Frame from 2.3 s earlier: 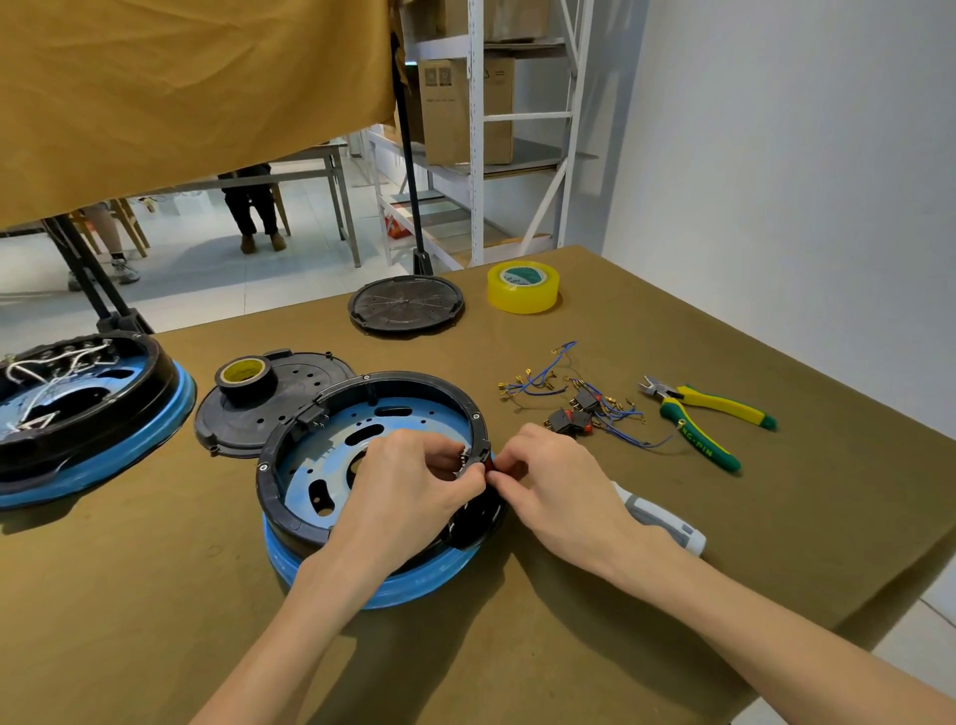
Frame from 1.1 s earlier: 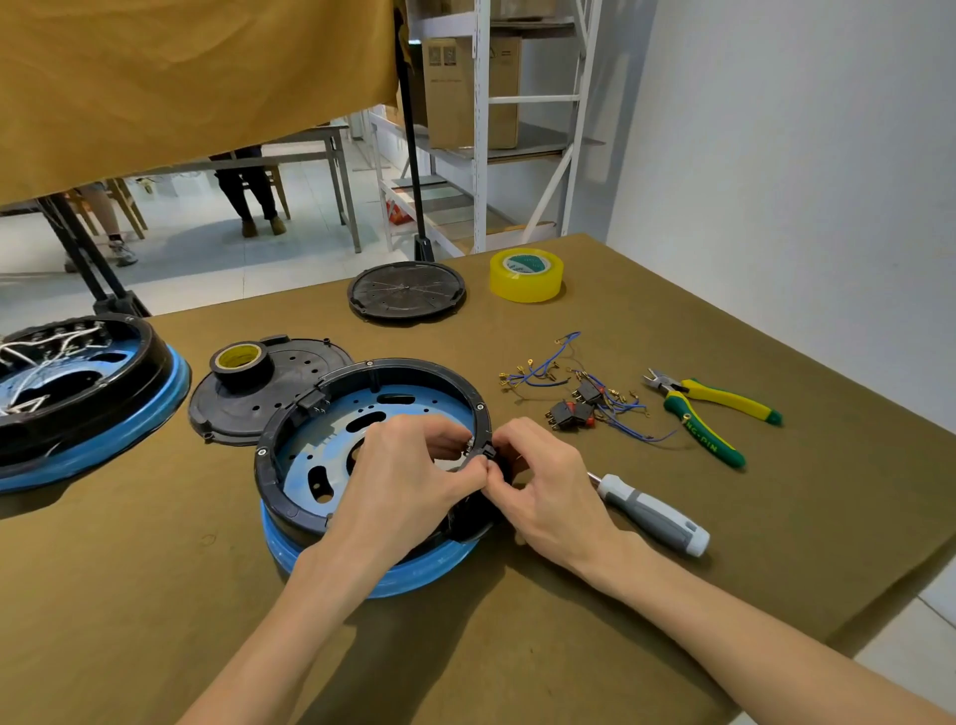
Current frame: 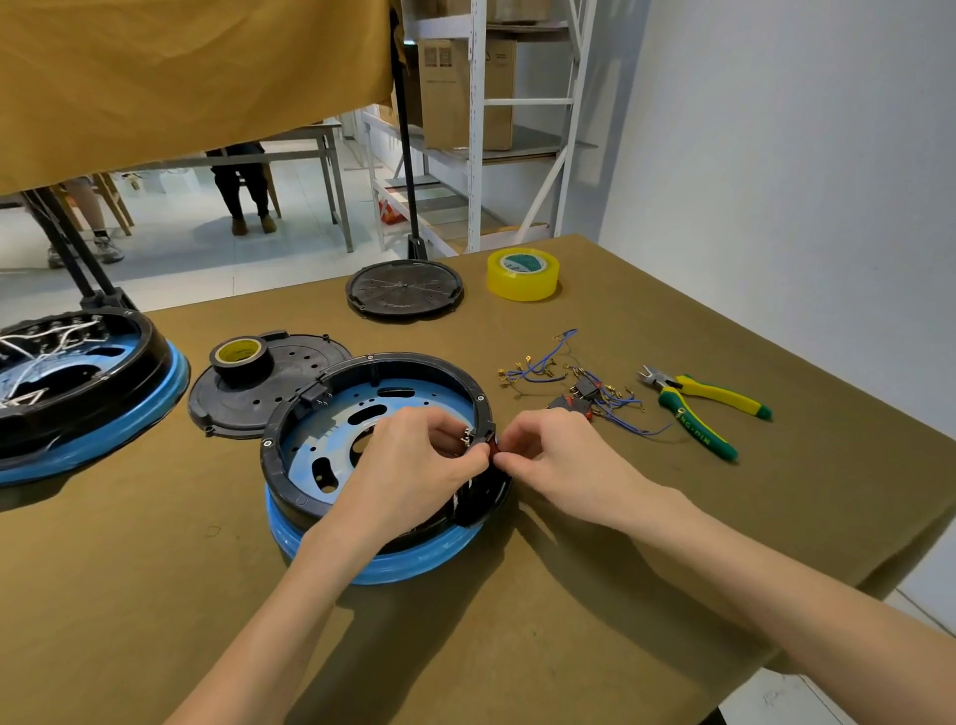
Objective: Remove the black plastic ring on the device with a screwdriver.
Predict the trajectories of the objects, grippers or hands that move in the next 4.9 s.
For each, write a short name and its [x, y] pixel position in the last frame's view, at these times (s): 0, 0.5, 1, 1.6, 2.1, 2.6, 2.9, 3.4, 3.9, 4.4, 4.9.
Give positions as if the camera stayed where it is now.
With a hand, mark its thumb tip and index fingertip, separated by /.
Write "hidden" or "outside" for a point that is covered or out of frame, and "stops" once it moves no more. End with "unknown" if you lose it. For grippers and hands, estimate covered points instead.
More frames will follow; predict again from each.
blue round chassis with black ring: [382, 466] [383, 466] [383, 465] [388, 484] [454, 542] [452, 555] [450, 561] [452, 559] [452, 558] [424, 504] [388, 521]
black and red rocker switch: [487, 444] [487, 443] [487, 441] [499, 440] [470, 420] [464, 422] [455, 426] [453, 423] [452, 421] [475, 437] [500, 454]
black power socket: [315, 395] [315, 395] [315, 395] [297, 431] [383, 589] [385, 604] [390, 618] [400, 627] [404, 628] [344, 551] [281, 469]
left hand: [486, 441]/[477, 436] [487, 441]/[478, 442] [488, 442]/[477, 440] [444, 456]/[453, 415] [469, 444]/[459, 395] [467, 437]/[440, 408] [416, 435]/[446, 409] [438, 417]/[460, 396] [438, 419]/[461, 391] [459, 442]/[450, 407] [520, 462]/[479, 436]
right hand: [494, 451]/[498, 453] [497, 451]/[509, 453] [496, 451]/[507, 453] [463, 454]/[483, 436] [502, 434]/[489, 420] [469, 434]/[490, 419] [446, 431]/[492, 428] [447, 430]/[478, 428] [445, 422]/[477, 417] [477, 403]/[506, 405] [523, 467]/[501, 464]

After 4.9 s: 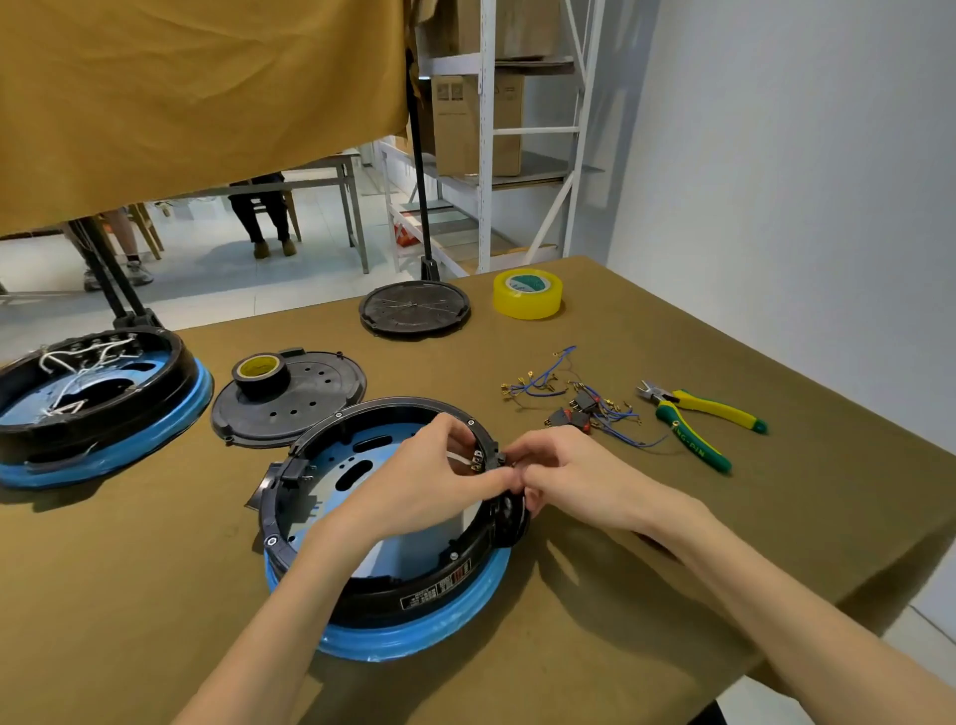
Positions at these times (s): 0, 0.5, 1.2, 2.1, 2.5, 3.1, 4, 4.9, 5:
blue round chassis with black ring: [391, 523] [377, 477] [377, 474] [383, 474] [382, 474] [383, 476] [376, 486] [382, 454] [381, 454]
black and red rocker switch: [497, 462] [477, 463] [485, 460] [493, 466] [489, 463] [504, 437] [567, 379] stops
black power socket: [294, 471] [319, 408] [322, 408] [322, 408] [322, 408] [322, 408] [322, 408] hidden hidden
left hand: [515, 468]/[478, 444] [467, 480]/[477, 444] [477, 459]/[470, 471] [478, 458]/[472, 441] [478, 458]/[482, 446] [480, 449]/[487, 438] [469, 491]/[470, 465] [446, 425]/[442, 445] [438, 408]/[447, 418]
right hand: [519, 474]/[498, 471] [468, 475]/[485, 472] [475, 470]/[485, 467] [483, 469]/[493, 468] [475, 467]/[491, 466] [508, 444]/[511, 436] [481, 490]/[484, 460] [492, 407]/[494, 407] [489, 388]/[495, 390]

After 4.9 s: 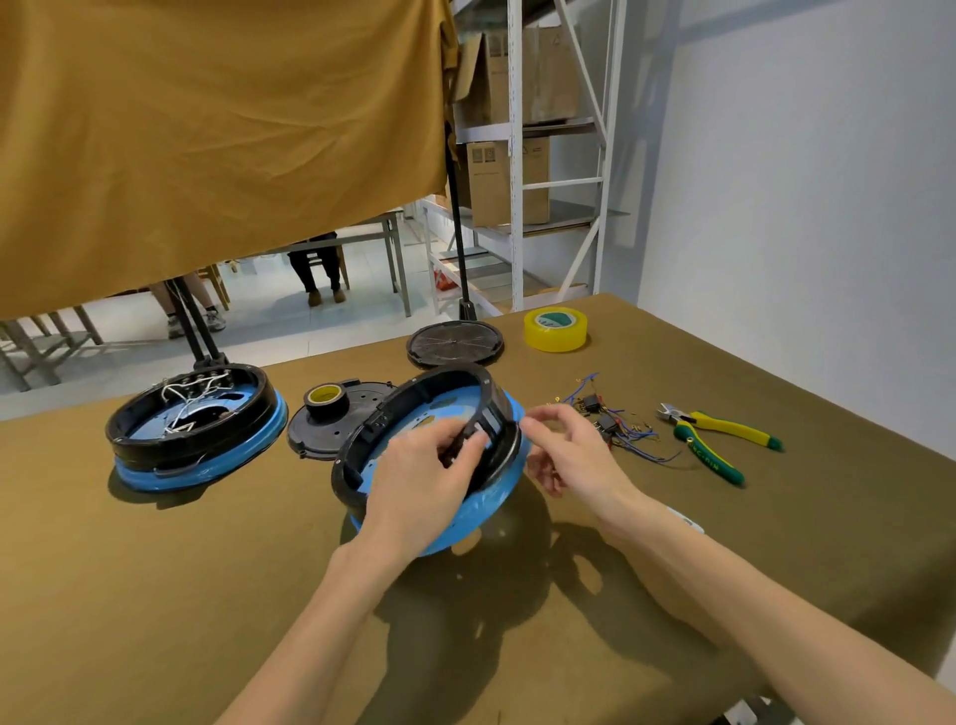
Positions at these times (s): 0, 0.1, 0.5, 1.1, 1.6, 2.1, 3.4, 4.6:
blue round chassis with black ring: [430, 456] [430, 452] [477, 482] [427, 507] [443, 505] [419, 513] [455, 481] [451, 479]
black power socket: hidden hidden hidden [475, 435] [516, 461] [493, 493] [482, 502] [474, 501]
left hand: [481, 431]/[478, 448] [474, 416]/[482, 425] [538, 485]/[529, 509] [331, 518]/[374, 467] [414, 475]/[432, 464] [518, 500]/[509, 501] [487, 508]/[496, 493] [459, 532]/[443, 531]
right hand: [519, 419]/[521, 420] [515, 402]/[522, 405] [564, 419]/[564, 461] [486, 454]/[519, 410] [516, 459]/[522, 460] [517, 452]/[515, 461] [485, 485]/[504, 513] [467, 508]/[456, 511]

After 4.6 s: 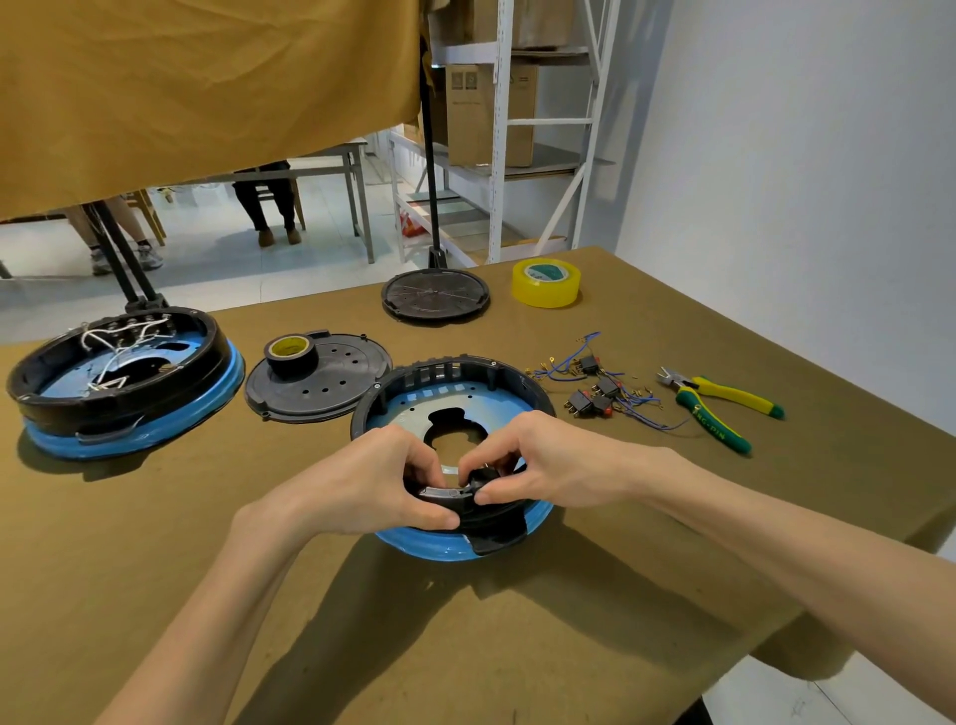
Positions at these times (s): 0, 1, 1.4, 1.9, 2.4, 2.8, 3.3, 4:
black power socket: [481, 478] [481, 476] [481, 474] [482, 476] [481, 476] [486, 469] [492, 442] [635, 416]
left hand: [463, 513]/[444, 512] [461, 515]/[447, 512] [459, 517]/[445, 512] [460, 517]/[451, 510] [458, 519]/[447, 513] [454, 519]/[445, 514] [485, 516]/[440, 513] [549, 479]/[510, 481]
right hand: [473, 486]/[459, 489] [474, 483]/[465, 487] [474, 483]/[467, 490] [475, 483]/[466, 489] [474, 483]/[467, 488] [482, 472]/[466, 469] [485, 441]/[469, 432] [616, 418]/[617, 385]

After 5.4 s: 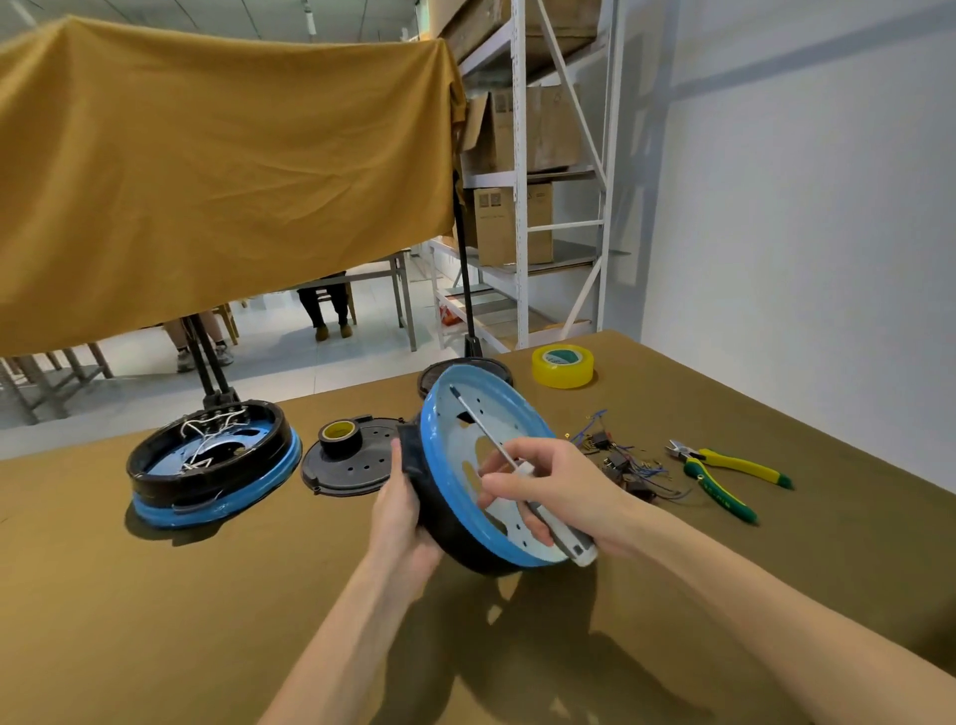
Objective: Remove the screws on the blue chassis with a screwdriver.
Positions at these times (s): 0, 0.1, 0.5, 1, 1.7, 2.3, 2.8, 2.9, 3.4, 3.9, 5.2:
blue round chassis with black ring: [485, 471] [488, 482] [470, 515] [508, 531] stops
gray and white screwdriver: [545, 508] [555, 513] [530, 498] [542, 494] [499, 430] [438, 396] [425, 394] [423, 395] [397, 403] [419, 394] [402, 400]
left hand: [415, 442]/[450, 448] [415, 471]/[443, 474] [360, 529]/[380, 524] [425, 494]/[417, 481] [444, 482]/[452, 472] [441, 481]/[448, 473] [439, 481]/[446, 476] [437, 482]/[446, 477] [434, 474]/[439, 475] [441, 469]/[445, 477] [433, 470]/[432, 473]
right hand: [485, 474]/[486, 475] [495, 479]/[497, 472] [519, 510]/[515, 486] [535, 509]/[524, 475] [499, 414]/[517, 409] [431, 391]/[439, 376] [417, 392]/[427, 375] [413, 394]/[427, 377] [390, 410]/[391, 394] [387, 375]/[408, 404] [407, 386]/[394, 382]

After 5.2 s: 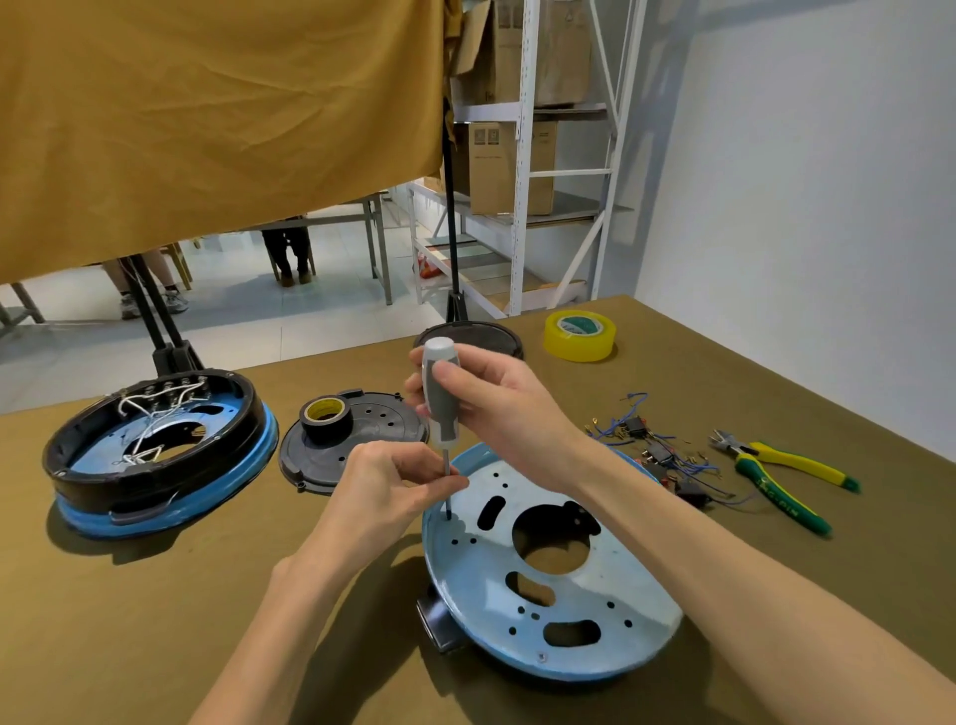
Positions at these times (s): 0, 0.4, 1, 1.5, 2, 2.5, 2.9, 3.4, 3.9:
gray and white screwdriver: [441, 401] [458, 407] [433, 402] [447, 406] [451, 407] [456, 407] [446, 408] [475, 406] [468, 410]
left hand: [465, 482]/[460, 482] [469, 482]/[474, 475] [461, 477]/[461, 477] [454, 475]/[456, 472] [466, 469]/[463, 473] [471, 469]/[476, 466] [471, 472]/[460, 473] [477, 476]/[464, 479] [469, 483]/[460, 458]
right hand: [436, 373]/[415, 366] [425, 366]/[441, 372] [427, 344]/[400, 379] [421, 346]/[425, 366] [415, 360]/[432, 361] [416, 353]/[439, 370] [412, 360]/[430, 364] [432, 371]/[457, 374] [472, 407]/[459, 399]

